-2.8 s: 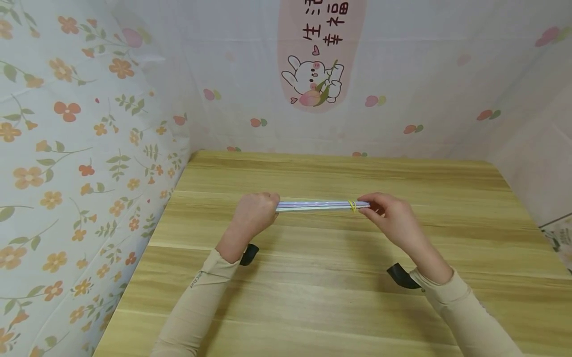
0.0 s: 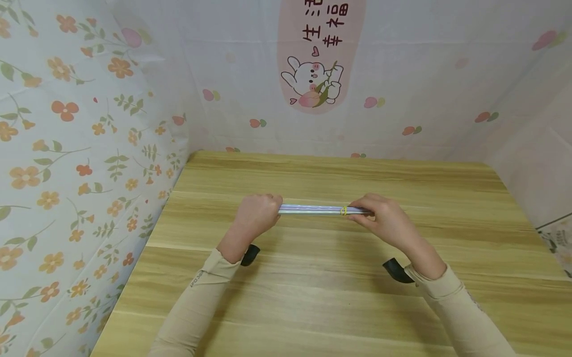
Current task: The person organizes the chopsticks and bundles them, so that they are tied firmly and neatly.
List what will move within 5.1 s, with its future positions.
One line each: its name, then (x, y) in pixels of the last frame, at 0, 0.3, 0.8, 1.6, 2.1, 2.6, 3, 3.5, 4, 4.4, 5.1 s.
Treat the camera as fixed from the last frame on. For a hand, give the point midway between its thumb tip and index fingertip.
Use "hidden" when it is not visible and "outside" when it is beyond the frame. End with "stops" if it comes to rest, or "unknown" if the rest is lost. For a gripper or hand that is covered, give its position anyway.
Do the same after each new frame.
yellow rubber band: (344, 210) (346, 211) (344, 212) (341, 214) (339, 213) (340, 211) (341, 212) (337, 211) (333, 211) stops
right hand: (353, 217) (350, 216) (345, 217) (336, 216) (343, 215) (346, 216) (343, 218) (338, 215) (330, 212) (332, 211) (346, 214)

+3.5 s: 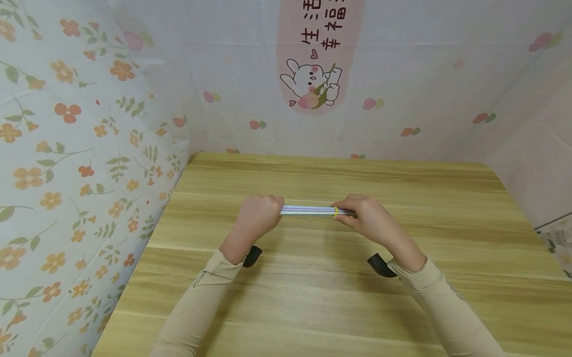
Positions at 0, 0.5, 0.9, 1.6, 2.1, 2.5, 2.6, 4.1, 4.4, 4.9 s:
yellow rubber band: (336, 211) (332, 211) (332, 210) (330, 210) (333, 213) (332, 213) (332, 214) (324, 210) stops

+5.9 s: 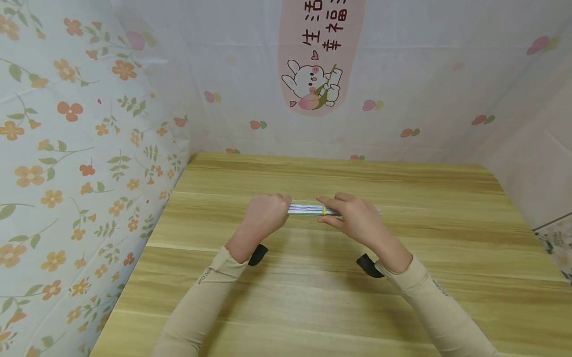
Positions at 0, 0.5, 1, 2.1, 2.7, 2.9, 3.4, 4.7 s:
right hand: (321, 212) (332, 213) (331, 215) (318, 211) (313, 209) (312, 210) (323, 210) (310, 208)

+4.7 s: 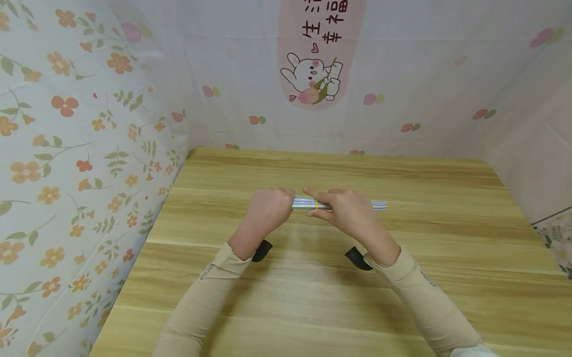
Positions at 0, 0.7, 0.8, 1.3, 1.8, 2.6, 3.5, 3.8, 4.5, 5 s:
left hand: (290, 202) (287, 204) (286, 204) (283, 203) (281, 203) (289, 208) (287, 210) (287, 209) (285, 208) (283, 212)
right hand: (310, 204) (329, 207) (332, 208) (342, 209) (351, 209) (354, 211) (360, 212) stops

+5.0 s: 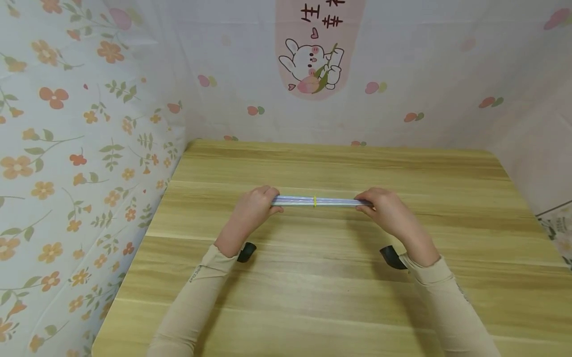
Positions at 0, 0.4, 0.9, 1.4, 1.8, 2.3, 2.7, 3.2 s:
bundle of pale blue chopsticks: (317, 201) (315, 205) (315, 208) (314, 210) (312, 212) stops
yellow rubber band: (316, 201) (313, 205) (313, 207) (312, 210) (310, 212) stops
right hand: (360, 207) (359, 211) (357, 212) (354, 215) (352, 216) (351, 219) stops

